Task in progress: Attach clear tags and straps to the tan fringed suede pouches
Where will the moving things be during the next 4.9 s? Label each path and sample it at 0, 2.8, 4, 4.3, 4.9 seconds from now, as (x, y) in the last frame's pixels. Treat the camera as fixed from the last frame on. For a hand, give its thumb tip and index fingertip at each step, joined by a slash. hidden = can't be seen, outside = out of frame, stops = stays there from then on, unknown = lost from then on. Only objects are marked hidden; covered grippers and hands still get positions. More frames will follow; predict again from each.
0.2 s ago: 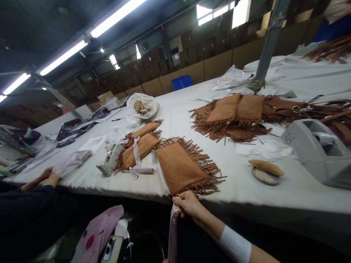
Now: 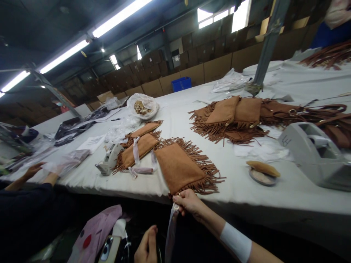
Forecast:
tissue-wrapped strap with metal clasp: (172, 229) (187, 216) (187, 220) (187, 222) (190, 228)
right hand: (172, 197)/(176, 205) outside (187, 212)/(189, 216) (186, 210)/(192, 220) (194, 206)/(198, 221)

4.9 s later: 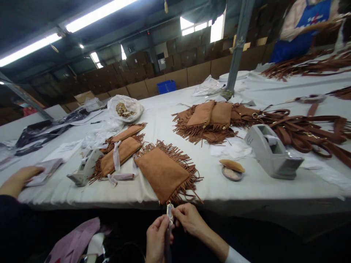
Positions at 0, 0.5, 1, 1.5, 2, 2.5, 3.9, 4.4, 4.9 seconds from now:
tan fringed suede pouch: (161, 172) (162, 173) (164, 174) (167, 176) (168, 177) (170, 177) (171, 171) stops
tissue-wrapped strap with metal clasp: (168, 229) (169, 224) (174, 224) (189, 228) (188, 227) hidden (201, 213) stops
small white tissue piece: hidden hidden hidden hidden hidden hidden (237, 151) (235, 152) (229, 149)
left hand: (169, 214)/(171, 216) (171, 216)/(170, 216) (173, 217)/(168, 218) (177, 213)/(172, 206) (177, 220)/(179, 223) (177, 213)/(181, 210) (195, 179)/(196, 182) stops
right hand: (172, 207)/(176, 221) (170, 215)/(171, 203) (172, 213)/(170, 206) (182, 212)/(180, 206) (188, 215)/(187, 206) (186, 216)/(178, 215) (241, 145)/(243, 147) (240, 147)/(242, 149) (227, 148)/(224, 153)

